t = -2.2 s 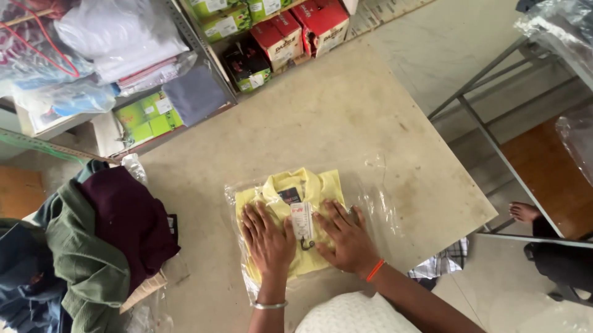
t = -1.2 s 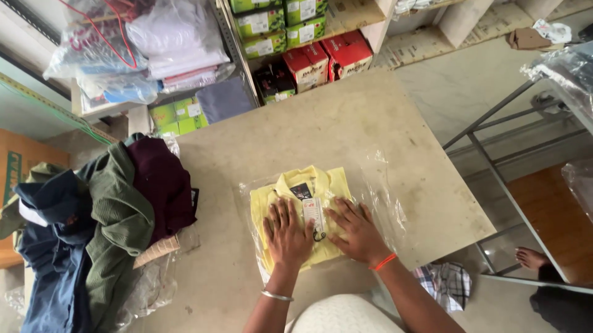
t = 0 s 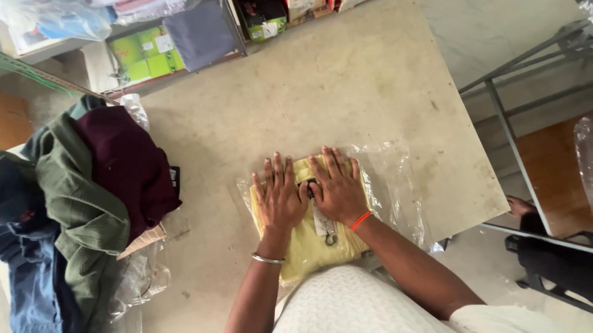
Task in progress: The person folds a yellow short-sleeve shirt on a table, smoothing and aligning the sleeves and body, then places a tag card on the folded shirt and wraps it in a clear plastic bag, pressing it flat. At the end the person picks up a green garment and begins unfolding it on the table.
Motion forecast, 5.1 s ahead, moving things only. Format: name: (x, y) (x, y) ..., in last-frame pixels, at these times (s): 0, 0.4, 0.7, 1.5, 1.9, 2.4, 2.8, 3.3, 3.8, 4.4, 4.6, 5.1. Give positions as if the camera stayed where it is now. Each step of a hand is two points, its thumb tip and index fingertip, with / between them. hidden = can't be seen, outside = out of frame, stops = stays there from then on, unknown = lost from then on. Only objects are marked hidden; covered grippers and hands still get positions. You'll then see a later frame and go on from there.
yellow shirt in clear plastic bag: (312, 217) (314, 221) (317, 226) (331, 248) (329, 245) (321, 182) (320, 157) (317, 159) (316, 169) (315, 175) (317, 176) (322, 180)
left hand: (306, 184)/(288, 158) (305, 181)/(288, 156) (305, 180)/(288, 154) (318, 255)/(294, 225) (318, 278)/(291, 246) (308, 216)/(283, 188) (305, 196)/(284, 166) (304, 192)/(283, 164) (302, 191)/(282, 162) (302, 197)/(278, 168) (305, 198)/(279, 172) (274, 195)/(265, 178)
right hand: (312, 183)/(312, 156) (313, 182)/(314, 156) (313, 182)/(316, 154) (324, 277)/(324, 238) (342, 281)/(346, 237) (330, 227)/(336, 181) (324, 210)/(334, 165) (322, 207)/(334, 163) (322, 207)/(333, 164) (323, 210)/(333, 168) (326, 211)/(335, 170) (345, 201)/(354, 168)

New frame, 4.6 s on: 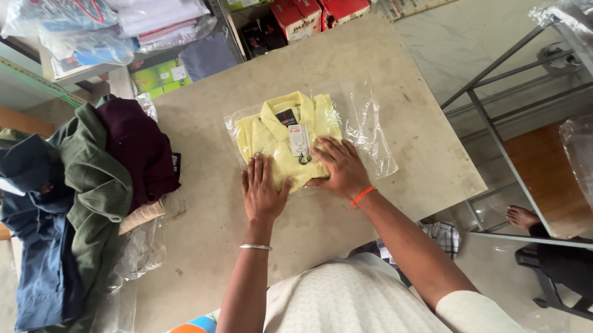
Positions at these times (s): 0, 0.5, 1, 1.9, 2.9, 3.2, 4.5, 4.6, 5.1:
yellow shirt in clear plastic bag: (291, 143) (295, 147) (295, 147) (299, 153) (301, 152) (305, 132) (298, 164) stops
left hand: (291, 178)/(267, 155) (263, 176)/(254, 162) (265, 194)/(260, 178) (256, 190)/(255, 186) (254, 187)/(253, 187) (250, 191)/(255, 191) (256, 193)/(248, 178) (286, 193)/(275, 169) (309, 186)/(289, 165)
right hand: (308, 186)/(313, 148) (324, 176)/(330, 147) (360, 169)/(378, 145) (380, 163)/(382, 156) (346, 149)/(353, 147) (334, 182)/(331, 169) (328, 176)/(338, 143) (315, 185)/(323, 155) (315, 185)/(319, 159)

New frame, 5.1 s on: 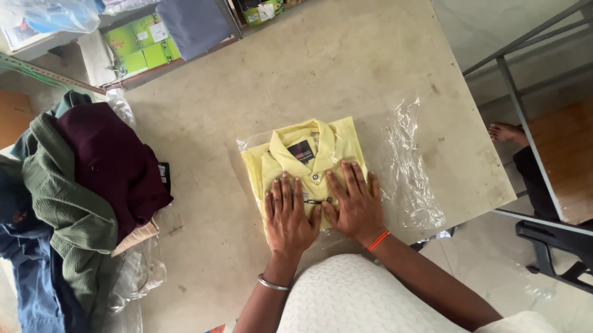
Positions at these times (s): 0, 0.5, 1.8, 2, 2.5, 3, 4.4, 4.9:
yellow shirt in clear plastic bag: (309, 178) (310, 198) stops
left hand: (318, 203)/(295, 177) (257, 159)/(238, 138) (246, 199)/(211, 183) (301, 228)/(271, 198) (300, 225)/(271, 201) (305, 223)/(276, 203) (299, 219)/(269, 195) (332, 237)/(295, 199)
right hand: (324, 201)/(331, 170) (353, 124)/(355, 93) (389, 188)/(398, 156) (340, 236)/(347, 199) (340, 228)/(340, 197) (346, 225)/(342, 194) (338, 221)/(338, 191) (332, 250)/(323, 198)

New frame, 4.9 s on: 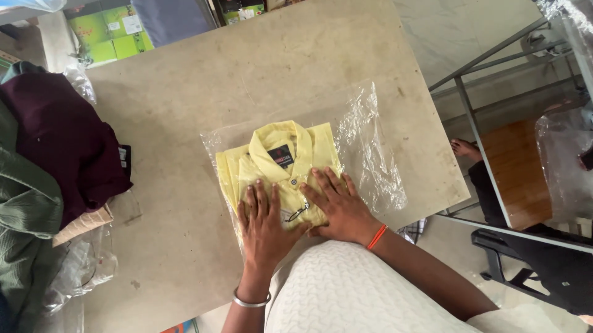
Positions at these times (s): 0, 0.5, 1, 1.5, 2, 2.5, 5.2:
yellow shirt in clear plastic bag: (284, 179) (284, 179) (284, 179) (296, 177) (322, 181) (340, 166) hidden
olive green ribbed garment: (23, 190) (23, 190) (23, 190) (23, 190) (23, 190) (23, 190) (65, 188)
left hand: (309, 222)/(273, 183) (288, 227)/(247, 192) (237, 224)/(213, 214) (259, 212)/(254, 193) (300, 227)/(297, 204) (318, 239)/(318, 229) (175, 68)/(165, 1)
right hand: (308, 237)/(302, 185) (319, 235)/(313, 180) (435, 194)/(438, 212) (374, 247)/(368, 255) (364, 228)/(341, 221) (360, 214)/(358, 191) (365, 247)/(361, 239)

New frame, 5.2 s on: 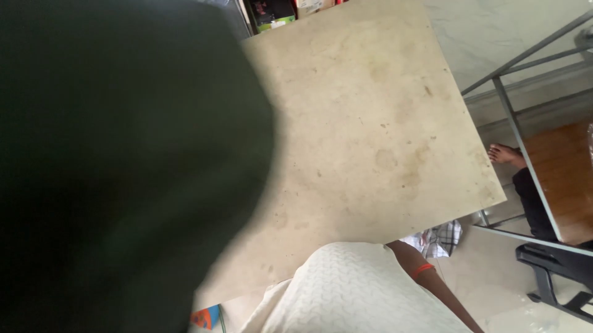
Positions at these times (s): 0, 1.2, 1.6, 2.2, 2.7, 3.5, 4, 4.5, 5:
olive green ribbed garment: (125, 157) (339, 144) stops
maroon garment: hidden (162, 150) (78, 203) (101, 198) stops
left hand: (218, 43)/outside (142, 184)/(119, 164) (99, 256)/(67, 249) (224, 186)/(194, 166) (281, 178)/(260, 159) (277, 176)/(258, 156) (278, 177)/(259, 156) (300, 213)/(300, 194) (337, 249)/(345, 247)
right hand: (392, 247)/(388, 240) (389, 246)/(383, 241) (384, 242)/(376, 239) (389, 249)/(375, 237) (377, 257)/(367, 252) (316, 260)/(309, 256) (331, 200)/(349, 150) (361, 183)/(366, 170) (358, 184)/(365, 173)

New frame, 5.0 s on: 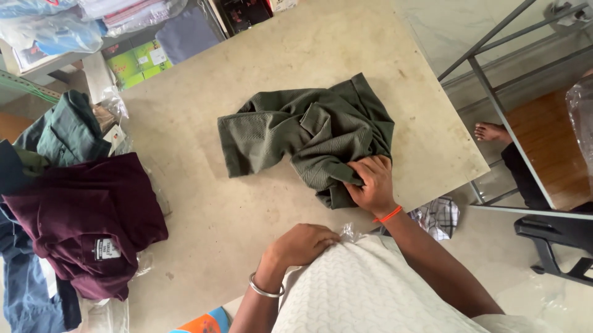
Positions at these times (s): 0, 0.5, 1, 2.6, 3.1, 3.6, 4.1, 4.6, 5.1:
olive green ribbed garment: (321, 136) (317, 135) (315, 135) (344, 189) (350, 209) (344, 209) (332, 175) (321, 177) (315, 174)
left hand: (330, 242)/(338, 240) (335, 261)/(346, 257) (323, 241)/(330, 240) (313, 237)/(330, 202) (265, 269)/(256, 254) (330, 270)/(343, 218) (309, 213)/(288, 170) (290, 196)/(289, 194) (298, 205)/(292, 206)

